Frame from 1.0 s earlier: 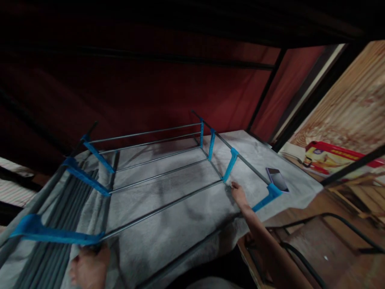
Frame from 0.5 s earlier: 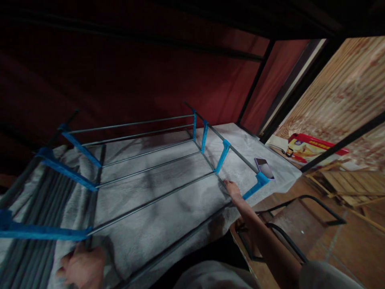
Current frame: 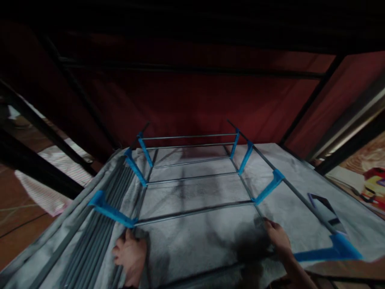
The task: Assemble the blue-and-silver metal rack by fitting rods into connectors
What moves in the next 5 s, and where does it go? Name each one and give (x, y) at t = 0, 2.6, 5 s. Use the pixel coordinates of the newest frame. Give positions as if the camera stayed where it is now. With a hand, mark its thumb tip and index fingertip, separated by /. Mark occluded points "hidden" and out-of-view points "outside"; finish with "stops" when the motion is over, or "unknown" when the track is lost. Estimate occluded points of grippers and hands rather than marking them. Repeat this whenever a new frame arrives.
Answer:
blue-and-silver metal rack: (192, 177) (204, 182) (198, 186)
right hand: (266, 221)/(261, 221) (169, 167)/(168, 167) (229, 161)/(231, 158)

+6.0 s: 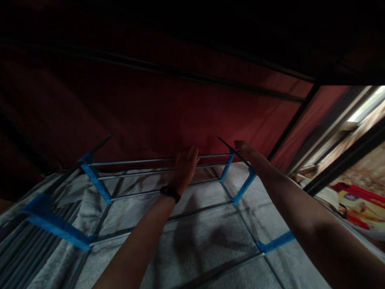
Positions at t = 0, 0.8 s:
right hand: (235, 142)/(232, 144) (229, 152)/(230, 152)

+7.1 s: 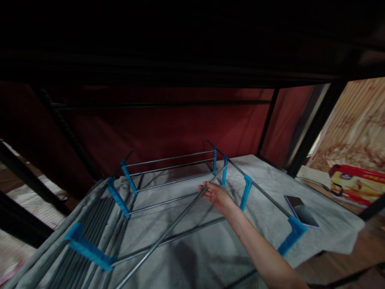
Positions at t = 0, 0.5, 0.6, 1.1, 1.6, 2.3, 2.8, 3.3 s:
silver metal rod: (185, 211) (176, 200) (178, 194) (173, 193) (174, 192) (170, 189) (172, 182) (177, 178)
right hand: (207, 183)/(205, 184) (200, 175)/(201, 179) unknown

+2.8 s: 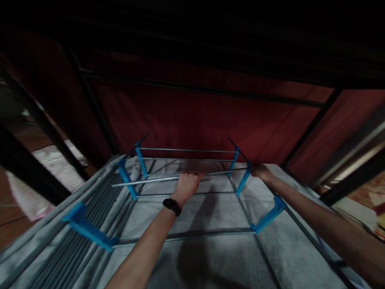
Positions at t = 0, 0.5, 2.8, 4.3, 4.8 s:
silver metal rod: (183, 176) (190, 173) (197, 168) hidden (189, 168)
left hand: (194, 178)/(203, 172) (197, 176)/(205, 170) (121, 174)/(127, 159) unknown
right hand: (253, 173)/(248, 173) (247, 162)/(244, 161) (198, 172)/(192, 171) (234, 152)/(229, 150) (249, 158)/(244, 165)

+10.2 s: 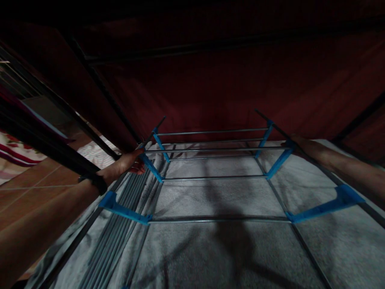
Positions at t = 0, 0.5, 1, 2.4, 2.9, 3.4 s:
silver metal rod: (215, 150) (215, 150) (216, 151) (206, 149) stops
right hand: (291, 136)/(282, 145) (289, 137)/(282, 144) (288, 137)/(281, 141) (299, 131)/(284, 138) (297, 131)/(283, 139) (282, 120)/(276, 131)

